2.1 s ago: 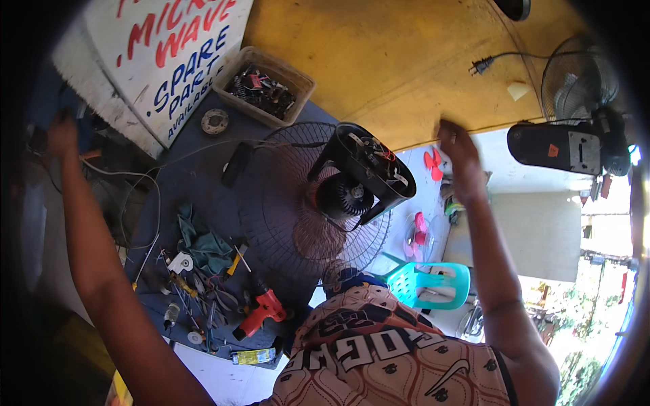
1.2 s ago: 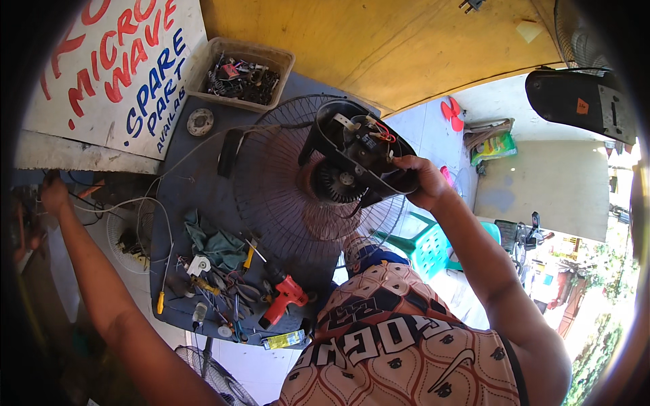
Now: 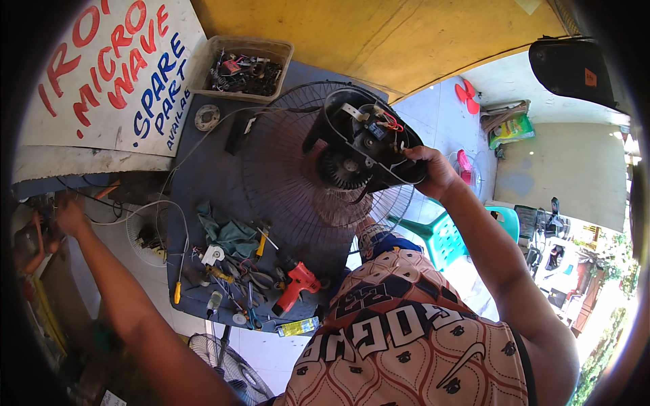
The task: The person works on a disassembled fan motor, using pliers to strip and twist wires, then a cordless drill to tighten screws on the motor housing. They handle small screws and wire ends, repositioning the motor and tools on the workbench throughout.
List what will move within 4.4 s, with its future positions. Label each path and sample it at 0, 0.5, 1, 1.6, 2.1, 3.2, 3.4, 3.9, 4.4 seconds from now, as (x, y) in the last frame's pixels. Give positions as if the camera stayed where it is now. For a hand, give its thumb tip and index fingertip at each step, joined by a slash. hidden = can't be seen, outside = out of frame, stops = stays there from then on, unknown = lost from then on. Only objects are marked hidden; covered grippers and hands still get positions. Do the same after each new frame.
black wall fan with wire cage and red blades: (343, 160) (347, 162) (348, 161) (348, 168) (362, 192) stops
gray power cord: (168, 181) (164, 221) (190, 287) (209, 326) (199, 311) (193, 355) (194, 355) outside (217, 390)
left hand: (67, 193)/(64, 194) (93, 314)/(91, 309) (239, 359)/(225, 354) (259, 367)/(252, 358) (279, 342)/(274, 340) (347, 340)/(332, 341) (346, 339)/(334, 340) (290, 399)/(283, 392) (348, 376)/(352, 388)
right hand: (408, 150)/(393, 146) (405, 145)/(386, 140) (404, 137)/(385, 134) (419, 135)/(402, 133) (397, 209)/(386, 200) (334, 313)/(335, 319) (337, 321)/(339, 323) (335, 378)/(321, 373) (327, 344)/(310, 348)

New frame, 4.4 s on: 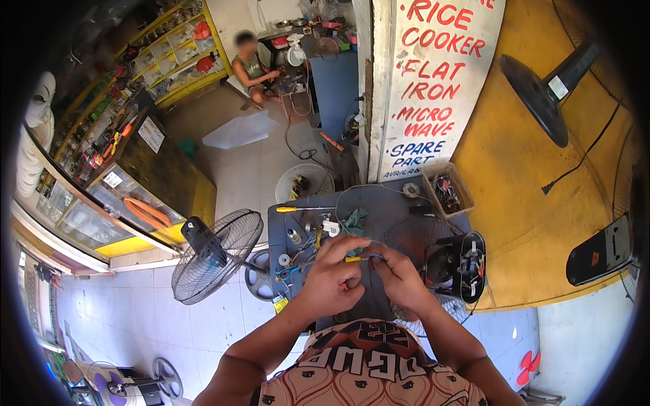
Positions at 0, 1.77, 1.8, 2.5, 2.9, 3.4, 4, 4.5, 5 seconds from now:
gray power cord: (345, 191) (351, 188) (351, 188) (354, 187) (357, 189) (367, 197) (375, 199) (360, 203) (343, 195)
left hand: (359, 280)/(359, 278) (359, 265)/(358, 261) (359, 265)/(357, 260) (363, 276)/(361, 275) (363, 277)/(357, 283) (375, 289)/(377, 275) (356, 263)/(357, 267) (329, 244)/(325, 241) (319, 299)/(312, 284)
right hand: (376, 261)/(365, 255) (370, 279)/(369, 276) (370, 278)/(370, 276) (377, 287)/(379, 282) (375, 291)/(376, 288) (385, 275)/(382, 280) (397, 275)/(395, 277) (409, 275)/(408, 270) (432, 290)/(431, 286)

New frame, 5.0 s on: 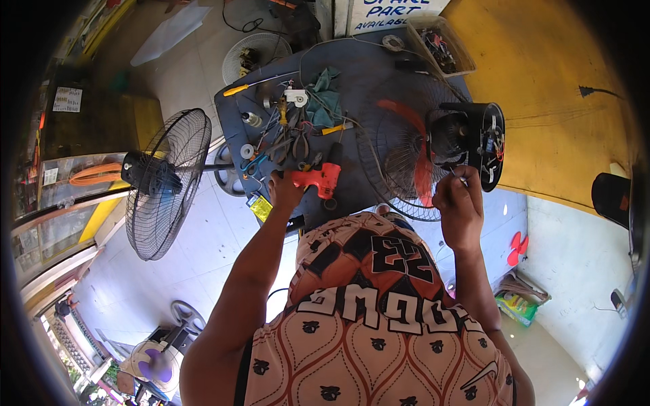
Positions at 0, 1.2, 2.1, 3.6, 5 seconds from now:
gray power cord: (307, 51) (352, 40) (379, 48) (363, 40) (384, 46)
blue-handled scissors: (260, 145) (328, 161) (382, 186) (353, 154) (363, 178)
left hand: (300, 186)/(288, 170) (325, 194)/(320, 147) (362, 208)/(384, 164) (365, 203)/(343, 123) (350, 215)/(360, 159)
right hand: (455, 180)/(453, 174) (416, 153)/(403, 149) (414, 173)/(412, 173) (419, 141)/(424, 135) (392, 170)/(399, 164)

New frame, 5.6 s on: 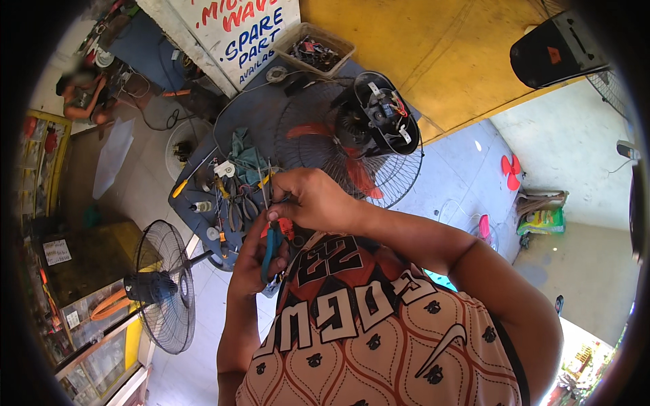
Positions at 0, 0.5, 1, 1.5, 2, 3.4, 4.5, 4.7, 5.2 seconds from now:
gray power cord: (217, 117) (212, 122) (223, 111) (231, 117) (237, 112) (315, 66) stops
blue-handled scissors: (270, 218) (257, 212) (239, 220) (245, 221) (259, 224) hidden hidden hidden hidden
left hand: (287, 264)/(270, 208) (283, 245)/(251, 199) (248, 236)/(243, 226) (283, 220)/(282, 207) (270, 282)/(265, 285) (376, 138)/(373, 132) (371, 156)/(371, 147) (373, 155)/(372, 149) (378, 150)/(381, 134)
right hand: (272, 216)/(280, 202) (268, 212)/(284, 185) (292, 196)/(294, 195) (304, 218)/(305, 212) (295, 280)/(296, 270) (383, 156)/(377, 132) (377, 162)/(387, 130) (384, 159)/(388, 133) (391, 157)/(390, 132)

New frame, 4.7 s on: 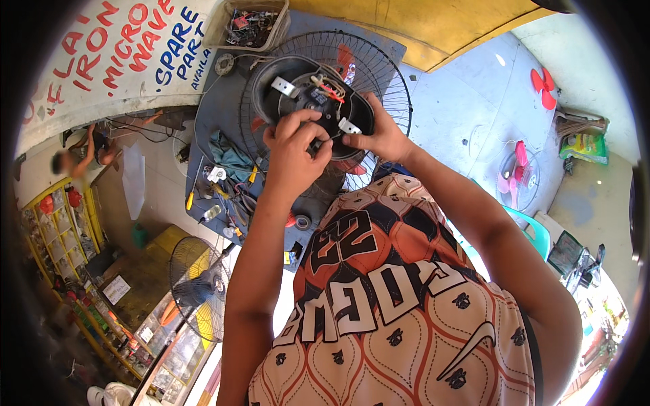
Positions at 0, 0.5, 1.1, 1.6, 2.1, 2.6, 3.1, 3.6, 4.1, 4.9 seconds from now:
black wall fan with wire cage and red blades: (319, 107) (320, 104) (317, 108) (311, 109) (313, 109) (310, 110) (309, 116) (306, 118) (294, 126) (296, 123)
left hand: (326, 144)/(321, 141) (329, 138)/(324, 121) (321, 128)/(315, 116) (317, 128)/(314, 120) (321, 131)/(316, 123) (275, 116)/(252, 87) (267, 121)/(259, 105) (269, 125)/(254, 105) (245, 145)/(226, 124) (258, 139)/(240, 115)
right hand: (344, 142)/(347, 101) (352, 139)/(350, 98) (339, 140)/(345, 109) (331, 143)/(338, 106) (335, 146)/(334, 113) (331, 150)/(331, 117) (331, 160)/(335, 118) (330, 167)/(331, 121) (310, 180)/(311, 132) (317, 172)/(321, 121)

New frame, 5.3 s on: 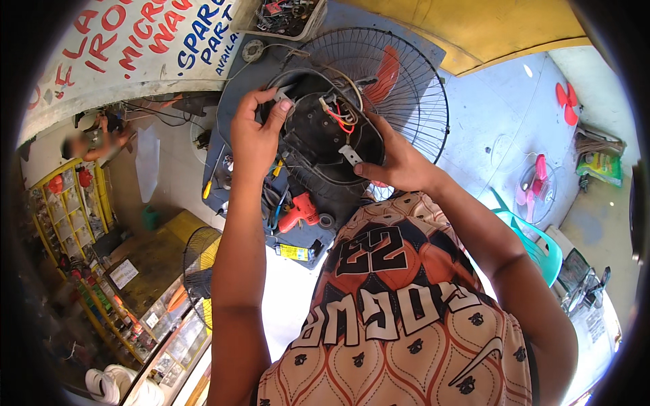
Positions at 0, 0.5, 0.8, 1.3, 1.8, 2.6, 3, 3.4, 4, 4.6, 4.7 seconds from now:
black wall fan with wire cage and red blades: (339, 117) (339, 114) (340, 124) (347, 124) (351, 116) (350, 117) (361, 115) (364, 114) (365, 112) (357, 112) (356, 113)
left hand: (288, 101)/(276, 96) (302, 139)/(313, 130) (320, 149)/(334, 133) (350, 143)/(339, 126) (332, 151)/(322, 135) (324, 156)/(322, 138) (354, 147)/(347, 127) (369, 134)/(354, 117) (391, 105)/(364, 104) (358, 132)/(347, 116) (354, 135)/(345, 119)
right hand: (357, 169)/(362, 113) (353, 167)/(360, 115) (352, 169)/(361, 119) (357, 173)/(367, 118) (352, 172)/(374, 116) (349, 168)/(369, 119) (376, 160)/(383, 111) (391, 146)/(409, 96) (414, 114)/(429, 78) (377, 149)/(395, 99) (377, 151)/(394, 102)

